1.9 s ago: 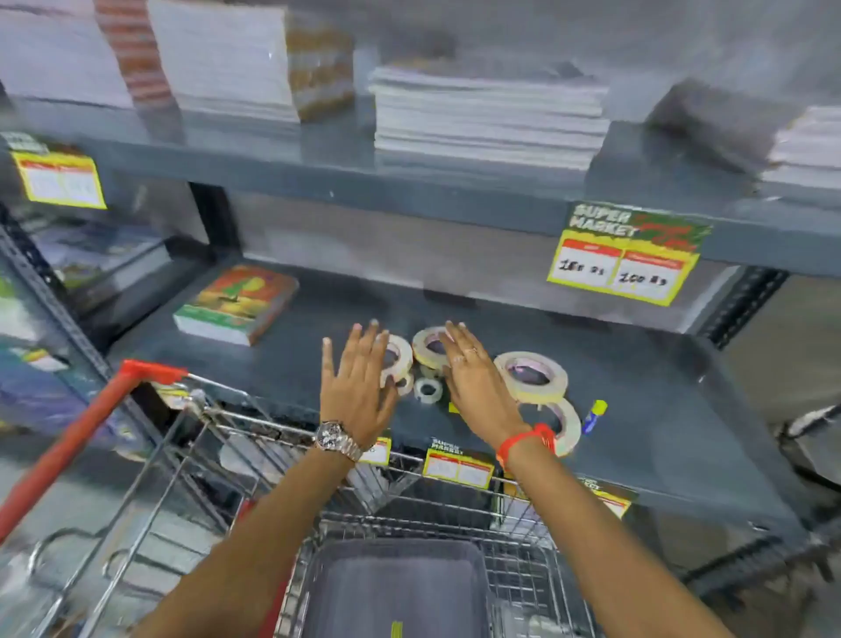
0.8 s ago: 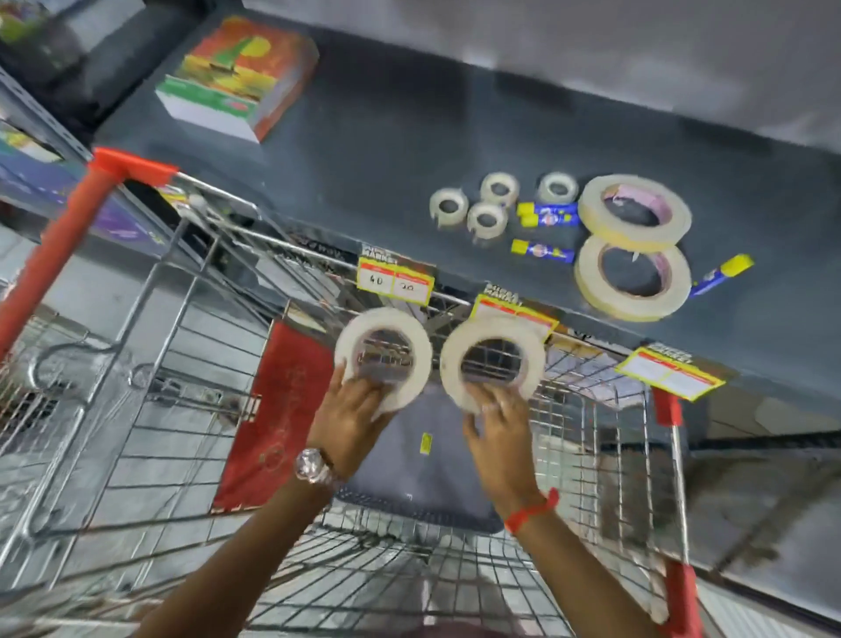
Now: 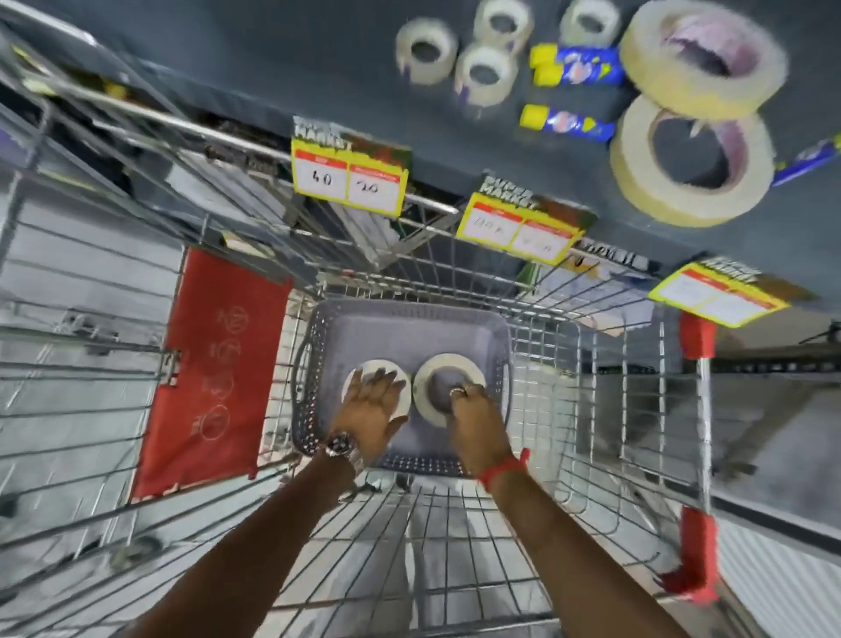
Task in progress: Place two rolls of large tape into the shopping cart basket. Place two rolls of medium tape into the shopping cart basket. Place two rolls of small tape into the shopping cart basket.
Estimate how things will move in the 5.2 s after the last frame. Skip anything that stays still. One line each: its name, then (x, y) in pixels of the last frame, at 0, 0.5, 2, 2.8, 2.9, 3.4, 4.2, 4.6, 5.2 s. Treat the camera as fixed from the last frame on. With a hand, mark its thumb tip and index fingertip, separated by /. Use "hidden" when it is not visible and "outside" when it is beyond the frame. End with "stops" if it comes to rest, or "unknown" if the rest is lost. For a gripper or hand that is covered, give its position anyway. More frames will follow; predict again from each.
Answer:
large cream tape roll: (703, 57) (710, 60) (377, 374) stops
large cream tape roll: (692, 158) (685, 164) (455, 368) (449, 373) stops
small tape roll: (426, 51) (426, 51) (426, 51) (426, 51) (428, 53) outside (492, 6) (410, 322) (405, 384)
small tape roll: (485, 75) (485, 75) (485, 75) (485, 75) (485, 75) (510, 25) (501, 26) (456, 198) (412, 364)
small tape roll: (503, 22) (503, 22) hidden (495, 18) (495, 20) outside outside (458, 344) (457, 412)
small tape roll: (590, 22) (590, 22) (590, 22) (590, 22) (590, 22) (577, 28) hidden hidden (456, 444)
left hand: (401, 417)/(394, 391) (705, 87)/(717, 19) (398, 405)/(386, 374) (440, 71)/outside (446, 80)/outside (510, 11)/outside (503, 50)/outside (411, 337)/(410, 291) (406, 427)/(394, 387)
right hand: (459, 406)/(451, 388) (634, 203)/(679, 143) (446, 403)/(445, 377) (445, 95)/(497, 77) (448, 93)/(495, 72) outside (566, 13)/outside (438, 362)/(449, 335) (448, 425)/(459, 404)

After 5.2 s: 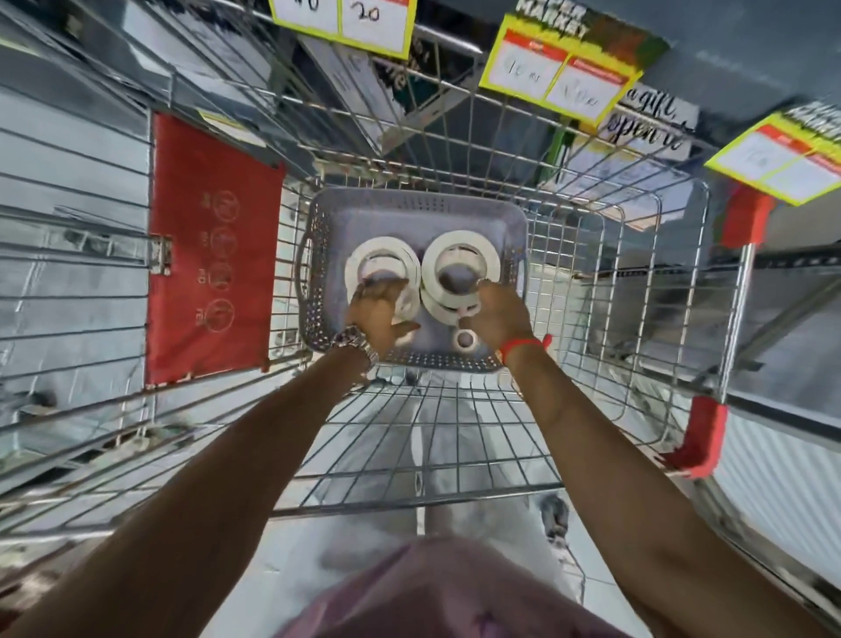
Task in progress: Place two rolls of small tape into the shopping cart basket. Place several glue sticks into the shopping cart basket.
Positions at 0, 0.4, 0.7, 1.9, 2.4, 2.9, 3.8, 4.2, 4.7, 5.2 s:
small tape roll: (414, 275) (412, 310) stops
small tape roll: (422, 255) (402, 335) stops
small tape roll: (469, 309) (471, 313) (488, 323) stops
blue glue stick with yellow cap: outside outside outside outside outside (393, 324) (405, 351) stops
blue glue stick with yellow cap: outside outside outside outside outside (472, 307) (447, 353) stops
blue glue stick with yellow cap: outside outside outside outside outside outside outside outside outside (438, 267)
blue glue stick with yellow cap: outside outside outside outside outside outside outside outside outside (478, 284)
left hand: (417, 323)/(404, 284) (401, 301)/(393, 265) (550, 188)/(543, 137) outside outside (395, 328)/(382, 321) (494, 194)/(484, 195) outside outside (468, 273)/(436, 266)
right hand: (460, 320)/(471, 300) (486, 305)/(484, 286) (587, 170)/(592, 126) outside outside (496, 316)/(488, 308) (572, 245)/(562, 218) outside outside (480, 303)/(477, 278)

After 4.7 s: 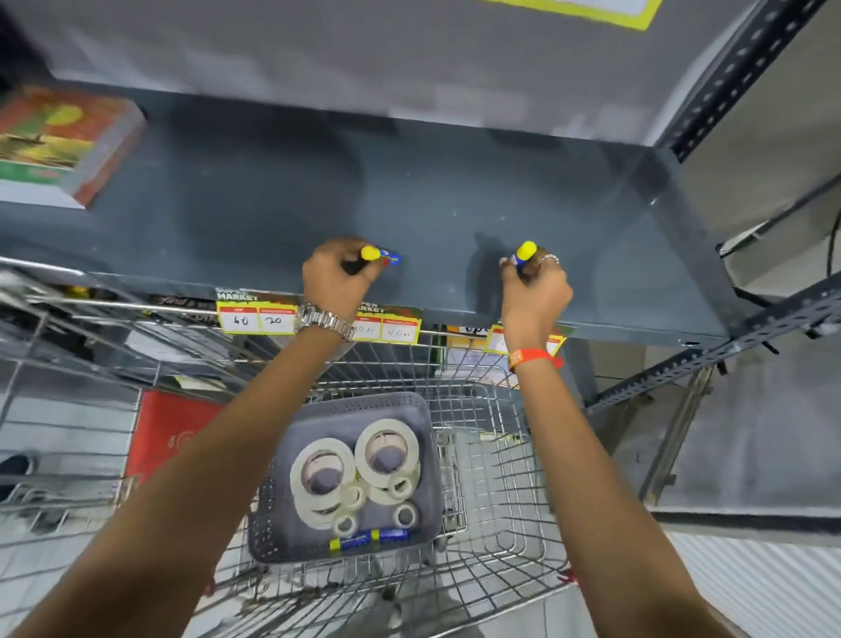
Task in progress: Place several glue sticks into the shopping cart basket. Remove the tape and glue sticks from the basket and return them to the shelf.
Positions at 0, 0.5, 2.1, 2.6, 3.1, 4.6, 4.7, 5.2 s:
large cream tape roll: (323, 499) (323, 499) (323, 499) (323, 499) (323, 499) (325, 484) (325, 482) (302, 486)
large cream tape roll: (323, 472) (323, 472) (310, 469) (309, 414) (466, 264) hidden hidden (473, 269)
large cream tape roll: (386, 451) (386, 451) (381, 442) (404, 406) (577, 260) hidden hidden (566, 275)
blue glue stick with yellow cap: (380, 255) (348, 451) (336, 522) stops
blue glue stick with yellow cap: (523, 257) (388, 458) (364, 507) stops
left hand: (382, 257)/(369, 249) (363, 449)/(348, 451) (329, 502)/(321, 474) (331, 468)/(326, 440) (462, 300)/(480, 268) (323, 532)/(328, 488) (316, 533)/(326, 491) (318, 512)/(316, 482)
right hand: (509, 259)/(515, 258) (389, 472)/(385, 453) (378, 472)/(379, 465) (395, 485)/(391, 461) (576, 321)/(565, 304) (403, 494)/(392, 476) (407, 497)/(395, 472) (395, 484)/(385, 474)

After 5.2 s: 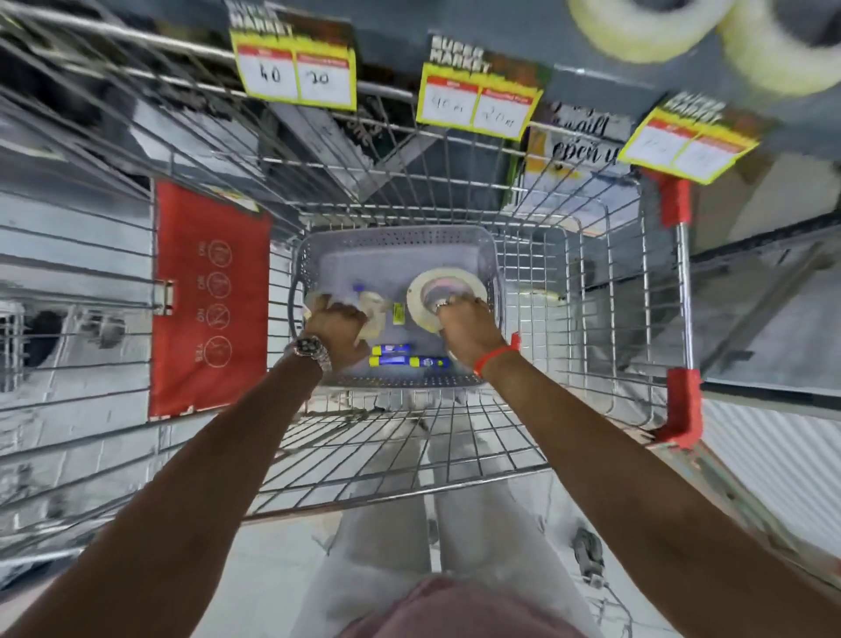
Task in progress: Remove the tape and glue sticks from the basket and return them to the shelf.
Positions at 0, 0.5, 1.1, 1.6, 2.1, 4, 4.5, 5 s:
large cream tape roll: (352, 316) (374, 312) outside outside outside stops
large cream tape roll: (445, 299) (448, 285) outside outside outside stops
blue glue stick with yellow cap: (390, 360) (390, 360) (390, 360) (390, 360) (390, 360) hidden (391, 318) (432, 53)
blue glue stick with yellow cap: (392, 349) (392, 349) (392, 349) (392, 349) (392, 349) (392, 325) (415, 314) (489, 134)
left hand: (370, 344)/(366, 315) (380, 321)/(363, 321) (565, 107)/(577, 2) (651, 73)/outside outside unknown
right hand: (454, 325)/(441, 314) (463, 317)/(452, 308) (763, 134)/(748, 107) (814, 67)/outside outside (404, 318)/(405, 318) (424, 319)/(429, 317) (474, 152)/(474, 160)

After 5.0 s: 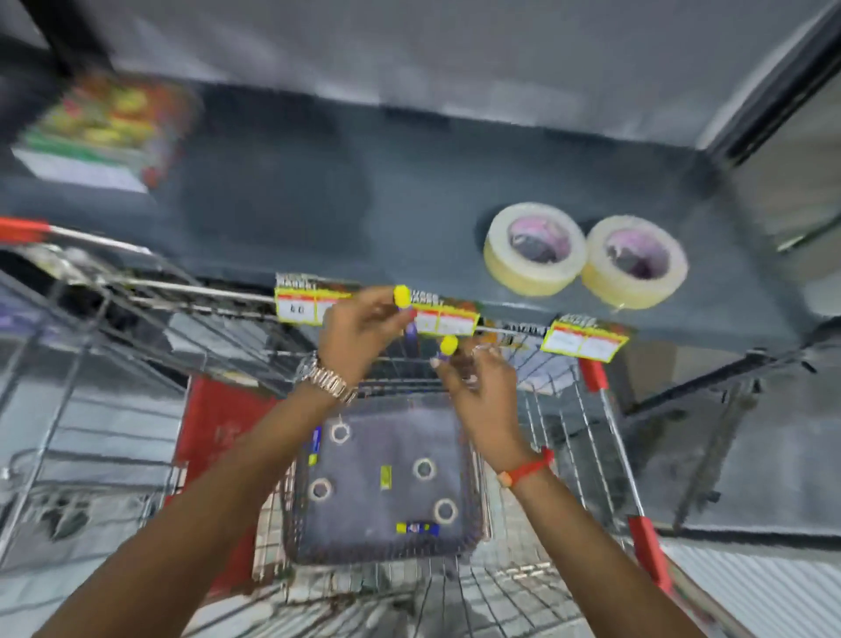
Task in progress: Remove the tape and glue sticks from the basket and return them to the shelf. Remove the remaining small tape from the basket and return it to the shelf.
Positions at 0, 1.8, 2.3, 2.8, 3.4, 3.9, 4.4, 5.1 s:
small tape roll: (340, 430) (340, 430) (340, 430) (340, 430) (340, 430) (340, 430) (350, 433) (362, 437)
small tape roll: (424, 468) (424, 468) (424, 468) (424, 468) (424, 468) (424, 468) (424, 468) (417, 453)
blue glue stick with yellow cap: (406, 313) hidden hidden (428, 199) stops
blue glue stick with yellow cap: (418, 527) (418, 527) (408, 539) (389, 454) (465, 229) (466, 223) (465, 232) (465, 232)
blue glue stick with yellow cap: (445, 351) hidden hidden (463, 201) stops
blue glue stick with yellow cap: (315, 445) (315, 445) (322, 439) (343, 408) (415, 232) (432, 220) (433, 231) (433, 231)
left hand: (412, 319)/(411, 302) (323, 482)/(314, 477) (322, 444)/(314, 451) (346, 415)/(340, 414) (423, 234)/(411, 224) (434, 239)/(424, 225) (361, 415)/(355, 389) (374, 447)/(356, 423)
right hand: (437, 359)/(438, 363) (418, 524)/(406, 514) (415, 533)/(418, 521) (388, 461)/(386, 457) (454, 244)/(461, 235) (465, 239)/(471, 230) (432, 432)/(434, 408) (423, 477)/(415, 449)

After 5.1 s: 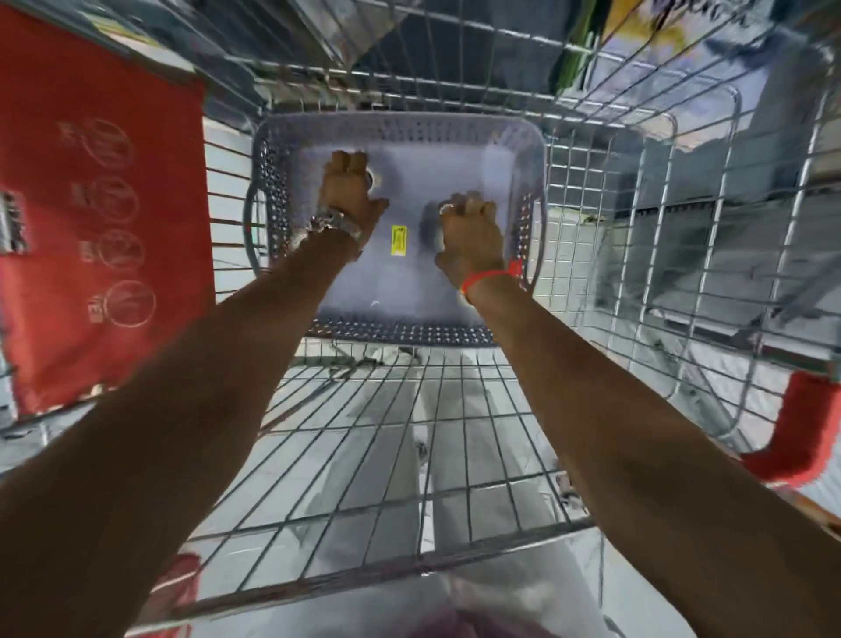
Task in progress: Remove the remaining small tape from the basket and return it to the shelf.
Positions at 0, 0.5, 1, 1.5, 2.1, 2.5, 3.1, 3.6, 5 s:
small tape roll: (367, 179) (354, 193) hidden outside hidden hidden outside hidden hidden
small tape roll: (302, 250) (302, 250) (302, 250) (302, 250) (302, 250) (311, 248) (296, 173) hidden hidden
small tape roll: (447, 213) (429, 182) hidden outside hidden hidden outside hidden hidden
small tape roll: (475, 294) (475, 294) (475, 294) (475, 294) (468, 294) (464, 294) (427, 209) hidden hidden
left hand: (384, 198)/(357, 155) (370, 199)/(345, 169) unknown
right hand: (452, 249)/(445, 208) (429, 205)/(428, 162) unknown

